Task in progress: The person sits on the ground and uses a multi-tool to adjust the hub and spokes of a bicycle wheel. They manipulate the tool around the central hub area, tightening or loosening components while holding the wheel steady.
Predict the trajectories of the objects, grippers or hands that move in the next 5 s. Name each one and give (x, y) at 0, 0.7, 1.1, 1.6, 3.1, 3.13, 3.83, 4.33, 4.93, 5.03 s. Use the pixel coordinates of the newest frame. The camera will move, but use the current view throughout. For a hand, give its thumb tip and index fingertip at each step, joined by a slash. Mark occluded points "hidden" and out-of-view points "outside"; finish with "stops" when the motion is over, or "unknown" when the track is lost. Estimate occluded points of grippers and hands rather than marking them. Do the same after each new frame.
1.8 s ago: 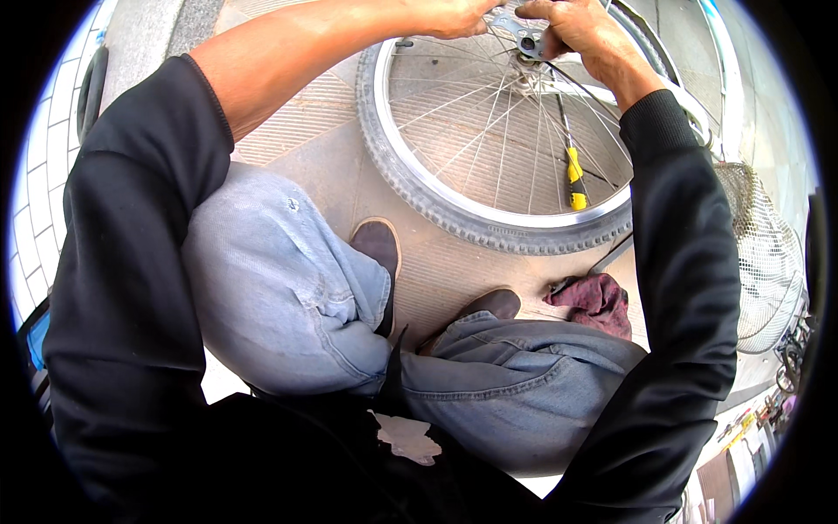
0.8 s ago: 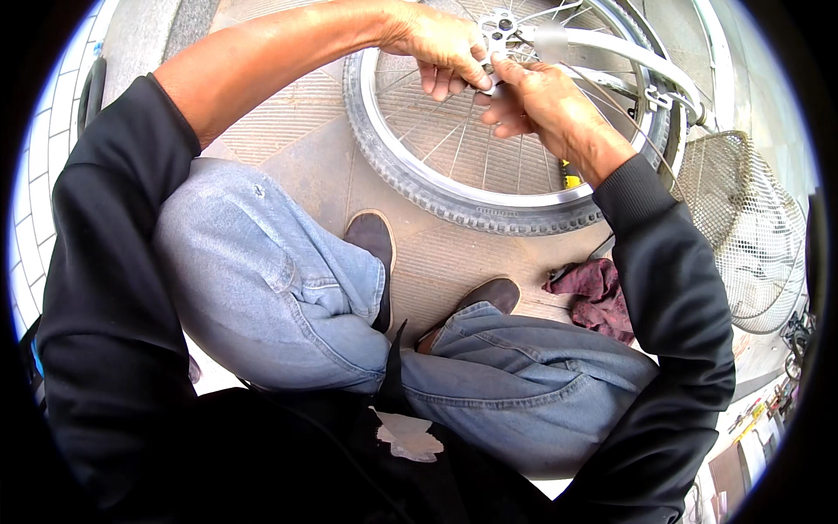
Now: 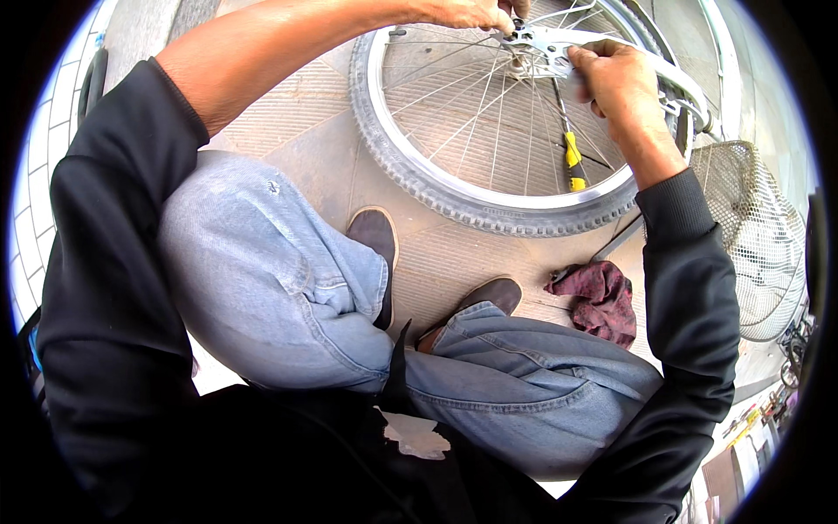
flat silver multi-hole wrench: (547, 46) (553, 36) (550, 31) (547, 30) (484, 25) (486, 26) (491, 45) (513, 56) (539, 61) (538, 57)
left hand: (506, 31)/(515, 22) (514, 28)/(503, 22) (502, 4)/(501, 0) (517, 29)/(515, 21) (453, 20)/(447, 28) (451, 24)/(444, 33) (473, 60)/(468, 70) (486, 13)/(486, 11) (517, 33)/(510, 27) (516, 28)/(504, 22)
right hand: (568, 50)/(573, 62) (592, 26)/(593, 28) (599, 23)/(598, 26) (588, 15)/(587, 14) outside outside (482, 82)/(484, 96) (517, 88)/(512, 95) (563, 80)/(553, 88) (565, 74)/(555, 83)

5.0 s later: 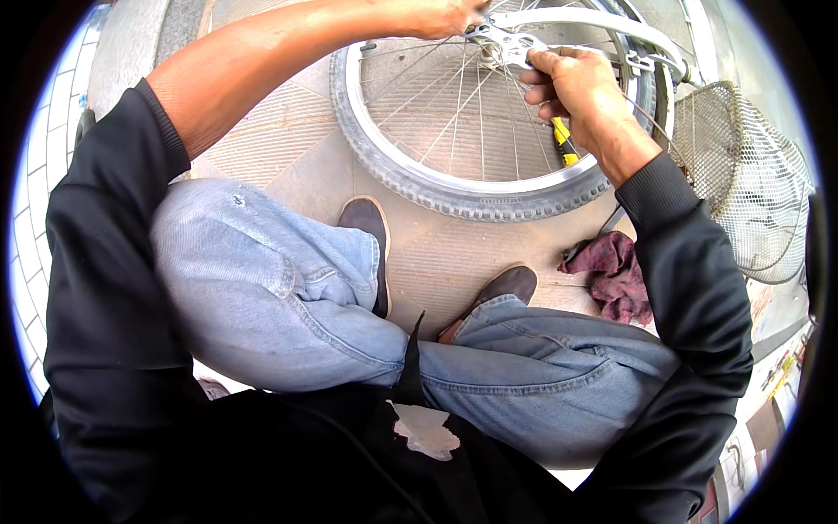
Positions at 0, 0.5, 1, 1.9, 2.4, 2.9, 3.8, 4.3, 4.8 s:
flat silver multi-hole wrench: (505, 43) (518, 26) (500, 20) (492, 17) (490, 14) (481, 12) (473, 53) (464, 55) (459, 56)
left hand: (478, 20)/(466, 17) (468, 24)/(450, 21) (473, 22)/(475, 11) outside (449, 10)/outside (445, 29)/(436, 16) (470, 20)/(465, 11) (459, 19)/(457, 5) (457, 18)/(464, 7)
right hand: (533, 55)/(527, 65) (552, 28)/(548, 38) outside/(550, 7) outside outside (510, 5)/(512, 13) (468, 77)/(470, 81) (460, 74)/(460, 85) (458, 73)/(456, 85)

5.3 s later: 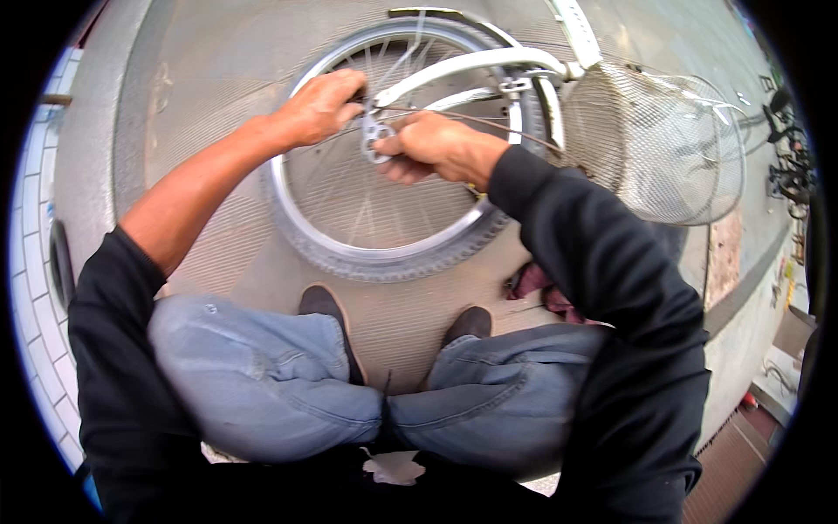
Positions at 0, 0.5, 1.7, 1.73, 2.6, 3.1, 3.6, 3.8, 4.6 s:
flat silver multi-hole wrench: (375, 132) (392, 123) (402, 80) (402, 81) (386, 95) (382, 96) (384, 94) (380, 82) (422, 186)
left hand: (357, 108)/(357, 95) (372, 103)/(364, 93) (369, 89)/(368, 88) (368, 90)/(368, 90) (372, 100)/(373, 88) (374, 96)/(374, 81) (366, 75)/(354, 82) (349, 66)/(343, 84) (334, 91)/(336, 92)
right hand: (376, 145)/(377, 155) (402, 126)/(402, 134) (419, 37)/(419, 43) (416, 37)/(417, 43) (376, 65)/(376, 76) (375, 64)/(374, 76) (373, 66)/(379, 75) (376, 57)/(383, 67) (411, 171)/(415, 171)

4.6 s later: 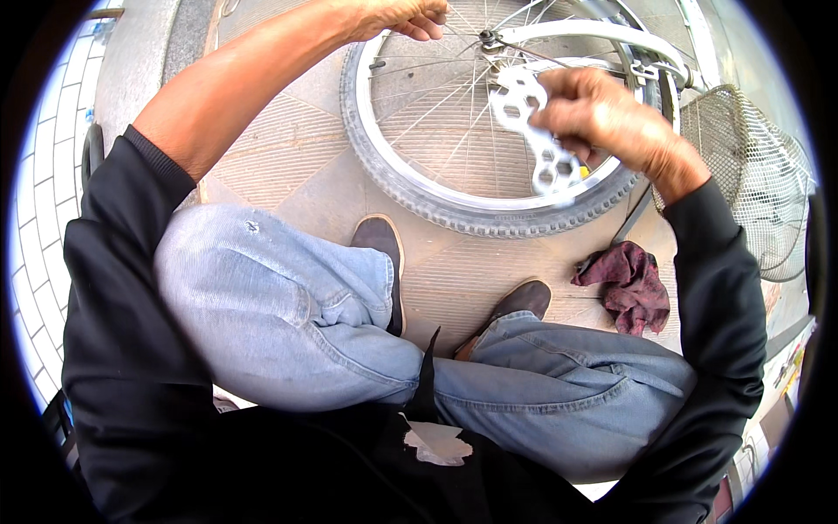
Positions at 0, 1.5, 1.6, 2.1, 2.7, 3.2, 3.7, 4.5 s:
flat silver multi-hole wrench: (538, 136) (492, 232) (492, 232) (502, 230) (579, 77) (623, 8) (582, 59) outside
left hand: (441, 13)/(440, 16) (478, 35)/(479, 32) (475, 35)/(479, 32) (452, 12)/(454, 5) (446, 28)/(444, 23) (429, 35)/(431, 30) (439, 39)/(441, 35) (488, 108)/(488, 102)
right hand: (533, 117)/(531, 119) (499, 223)/(498, 223) (500, 224)/(496, 223) (499, 216)/(495, 218) (565, 38)/(564, 49) outside (583, 28)/(585, 44) outside/(553, 2)

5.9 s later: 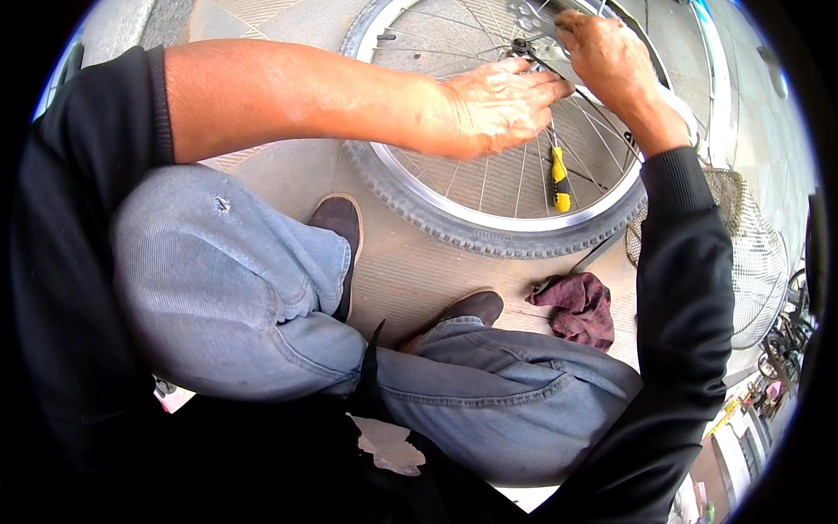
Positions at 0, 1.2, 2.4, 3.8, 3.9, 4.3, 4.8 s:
flat silver multi-hole wrench: (545, 35) (544, 42) (550, 47) (575, 44) (575, 43) (580, 48) (547, 53)
left hand: (522, 120)/(533, 107) (502, 44)/(509, 38) (515, 42)/(532, 35) (523, 39)/(501, 31) (521, 39)/(500, 32) (519, 30)/(501, 19) (455, 6)/(451, 4)
right hand: (562, 29)/(556, 15) (563, 50)/(561, 41) (564, 48)/(564, 43) (584, 48)/(587, 42) (585, 49)/(587, 43) (595, 60)/(588, 53) (567, 59)/(562, 54)

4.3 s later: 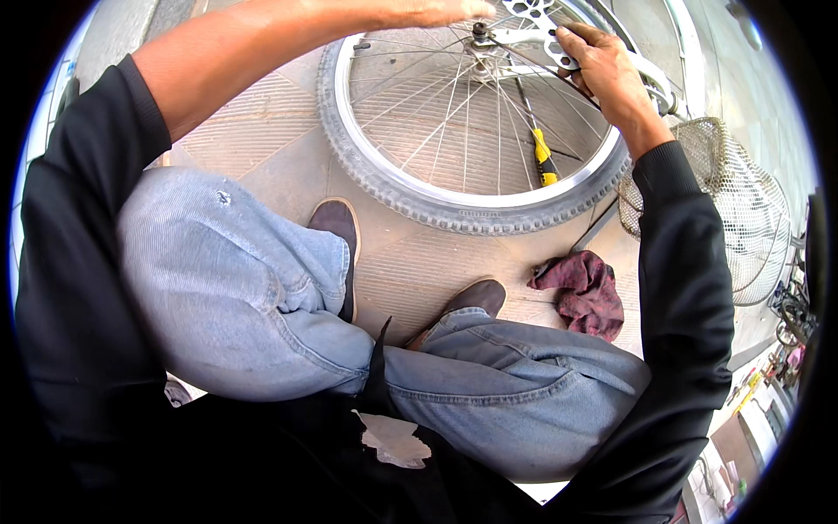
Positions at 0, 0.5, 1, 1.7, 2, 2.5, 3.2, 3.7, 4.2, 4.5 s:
flat silver multi-hole wrench: (546, 26) (513, 35) (500, 46) (497, 52) (492, 54) (489, 55) (486, 55) (486, 56) (478, 54) (474, 54)
left hand: (484, 17)/(468, 11) (423, 4)/(419, 3) (431, 11)/(431, 13) (435, 25)/(436, 25) (439, 29)/(440, 32) (444, 36)/(446, 37) (465, 58)/(455, 78) (487, 57)/(479, 75) (482, 57)/(475, 73) (475, 57)/(470, 74)
right hand: (561, 35)/(556, 31) (532, 37)/(529, 34) (514, 48)/(506, 54) (512, 59)/(504, 66) (508, 61)/(507, 72) (503, 66)/(503, 79) (500, 65)/(497, 82) (500, 65)/(494, 85) (490, 72)/(479, 89) (481, 78)/(473, 93)

